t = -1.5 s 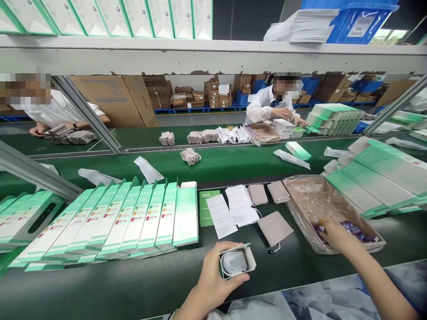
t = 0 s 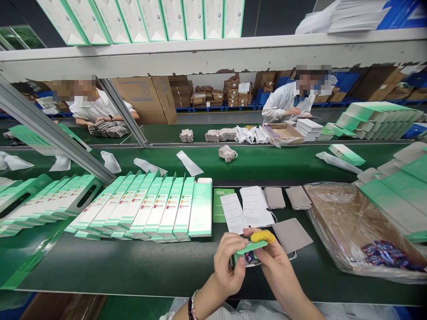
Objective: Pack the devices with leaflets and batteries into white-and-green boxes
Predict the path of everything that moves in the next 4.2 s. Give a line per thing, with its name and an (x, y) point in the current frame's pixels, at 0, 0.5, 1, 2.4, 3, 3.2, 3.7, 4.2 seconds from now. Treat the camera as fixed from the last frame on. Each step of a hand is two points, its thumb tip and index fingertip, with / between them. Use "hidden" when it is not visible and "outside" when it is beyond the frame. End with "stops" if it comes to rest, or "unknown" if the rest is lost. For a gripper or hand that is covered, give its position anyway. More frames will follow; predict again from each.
white-and-green box: (250, 252) (256, 254) (259, 257) (283, 148) (328, 155) stops
white folded leaflet: (234, 212) (234, 212) (234, 212) (234, 212) (238, 213) (240, 212) (244, 197) (255, 202)
left hand: (241, 258)/(245, 245) (247, 267)/(250, 264) (250, 268)/(249, 262) (240, 249)/(244, 245) (236, 238)/(232, 221) (235, 232)/(232, 219) (241, 220)/(244, 206) (256, 219)/(258, 208)
right hand: (257, 245)/(249, 234) (259, 262)/(250, 246) (260, 262)/(252, 247) (283, 152)/(287, 150) (257, 226)/(249, 217) (260, 227)/(249, 217) (261, 224)/(251, 211) (268, 212)/(263, 204)

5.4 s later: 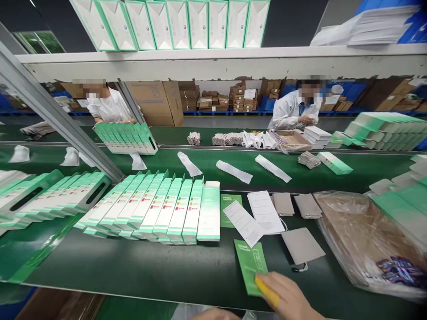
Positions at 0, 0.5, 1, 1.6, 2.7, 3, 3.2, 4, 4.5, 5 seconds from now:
white folded leaflet: (243, 223) (243, 223) (240, 219) (262, 270) (262, 270) (257, 268) (248, 260) (276, 257) stops
green instruction booklet: (252, 266) (251, 294) (250, 284) (267, 258) (270, 265) (265, 265) (255, 261) (250, 246) stops
grey drawstring pouch: (302, 245) (302, 245) (302, 245) (302, 245) (302, 245) (295, 240) (303, 242) (281, 267) (284, 261) (283, 255)
right hand: (268, 300)/(258, 288) (259, 281)/(250, 286) (250, 217)/(246, 206) (265, 254)/(265, 236) (284, 203)/(290, 196) (291, 242)/(295, 231) (303, 257)/(297, 245) (299, 267)/(301, 257) (299, 264)/(294, 257) (307, 251)/(300, 248)

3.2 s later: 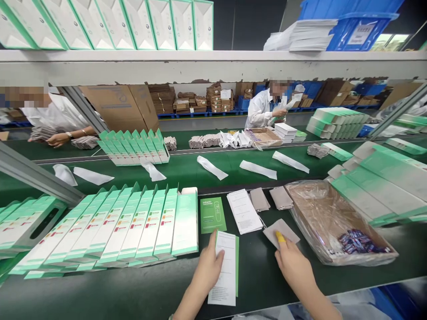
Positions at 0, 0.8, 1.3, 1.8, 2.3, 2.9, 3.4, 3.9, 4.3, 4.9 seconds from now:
white folded leaflet: (224, 268) (243, 265) stops
green instruction booklet: (235, 265) (225, 253) stops
grey drawstring pouch: (280, 234) (267, 265) (271, 259) (271, 255) (267, 251) (282, 249) (307, 277) (304, 298) (305, 300) (287, 278)
left hand: (227, 250)/(222, 231) (253, 250)/(257, 238) (261, 243)/(263, 250) (271, 241)/(267, 244) (260, 241)/(262, 244) (272, 265)/(272, 271) (280, 284)/(291, 271) (294, 271)/(279, 269) (281, 257)/(273, 254) (273, 252)/(263, 252)
right hand: (280, 249)/(274, 238) (277, 259)/(278, 249) (277, 257)/(273, 250) (281, 244)/(276, 241) (276, 249)/(271, 247) (297, 273)/(294, 266) (324, 292)/(305, 266) (307, 272)/(303, 270) (291, 252)/(284, 244) (281, 250)/(271, 241)

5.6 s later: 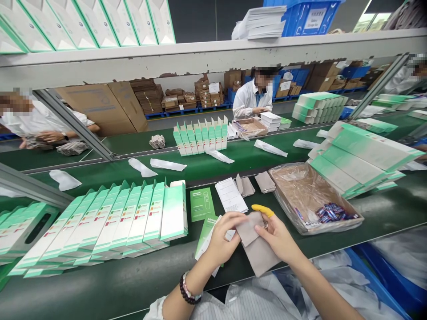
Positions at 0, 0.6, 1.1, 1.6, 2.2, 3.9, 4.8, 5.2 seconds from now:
white folded leaflet: (209, 244) (209, 244) (220, 234) (214, 265) (212, 256) (194, 224) (217, 263) (201, 249)
green instruction booklet: (206, 234) (206, 234) (211, 225) (215, 242) (208, 240) (196, 231) (225, 261) (194, 234)
grey drawstring pouch: (256, 241) (246, 237) (231, 246) (224, 256) (220, 249) (199, 240) (222, 260) (207, 241)
device in white sleeve: (167, 164) (167, 164) (167, 164) (167, 164) (167, 164) (180, 181) (203, 224) (194, 251)
left hand: (239, 232)/(249, 222) (237, 230)/(245, 225) (212, 247)/(209, 226) (217, 247)/(221, 235) (211, 239)/(208, 223) (197, 243)/(205, 225) (221, 266)/(227, 246) (213, 237)/(213, 226)
right hand: (256, 224)/(254, 207) (262, 217)/(247, 216) (236, 240)/(233, 227) (228, 248)/(220, 235) (221, 238)/(215, 225) (211, 159)/(216, 161) (227, 212)/(228, 199) (216, 227)/(215, 207)

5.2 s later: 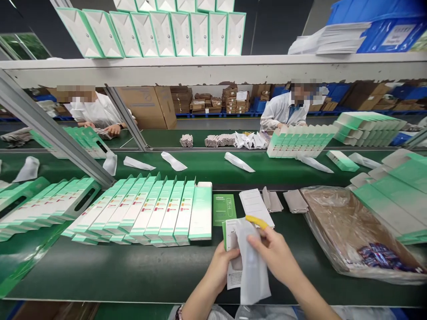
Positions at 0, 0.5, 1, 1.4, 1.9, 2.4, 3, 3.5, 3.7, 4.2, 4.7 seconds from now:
white folded leaflet: (234, 258) (239, 259) (245, 260) (241, 263) (235, 276) (238, 289) (241, 287) (239, 283) (237, 282) (231, 303) (266, 279)
green instruction booklet: (227, 240) (240, 238) (255, 234) (253, 236) (246, 242) (246, 252) (248, 252) (247, 250) (246, 249) (246, 265) (283, 245)
device in white sleeve: (252, 262) (245, 241) (261, 242) (259, 247) (251, 256) (252, 267) (256, 267) (254, 261) (252, 260) (253, 276) (288, 265)
white-and-green box: (91, 206) (91, 206) (91, 206) (91, 206) (91, 206) (91, 206) (91, 206) (83, 212) (81, 208) (213, 245) (247, 248)
left hand: (243, 248)/(241, 236) (253, 248)/(238, 221) (233, 257)/(239, 262) (239, 259)/(243, 270) (165, 217)/(162, 202) (114, 202)/(103, 208) (89, 200)/(82, 200) (93, 206)/(88, 205) (87, 203)/(82, 202) (192, 278)/(190, 259) (249, 284)/(230, 230)
right hand: (250, 238)/(248, 217) (243, 239)/(244, 222) (261, 221)/(262, 216) (259, 222)/(258, 217) (250, 225)/(248, 216) (249, 232)/(246, 223) (251, 234)/(249, 224) (249, 234)/(249, 225) (247, 233)/(248, 224) (251, 237)/(244, 226) (286, 229)/(280, 223)

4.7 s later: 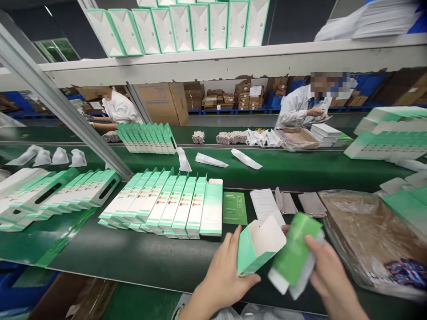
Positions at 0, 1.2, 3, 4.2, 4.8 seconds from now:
green instruction booklet: (297, 249) (268, 261) hidden hidden hidden
device in white sleeve: (305, 271) (269, 262) (266, 254) (270, 257) hidden
white-and-green box: (258, 248) (268, 266) (269, 253) (274, 253) (268, 249)
blue-and-red battery pack: hidden hidden (392, 256) (271, 254) (271, 254)
left hand: (259, 283)/(241, 228) (280, 283)/(267, 236) (276, 269)/(267, 240) (273, 273)/(274, 241) (262, 251)/(266, 241)
right hand: (302, 233)/(294, 225) (264, 274)/(259, 235) (384, 241)/(394, 253) (275, 256)/(280, 229) (277, 246)/(272, 232)

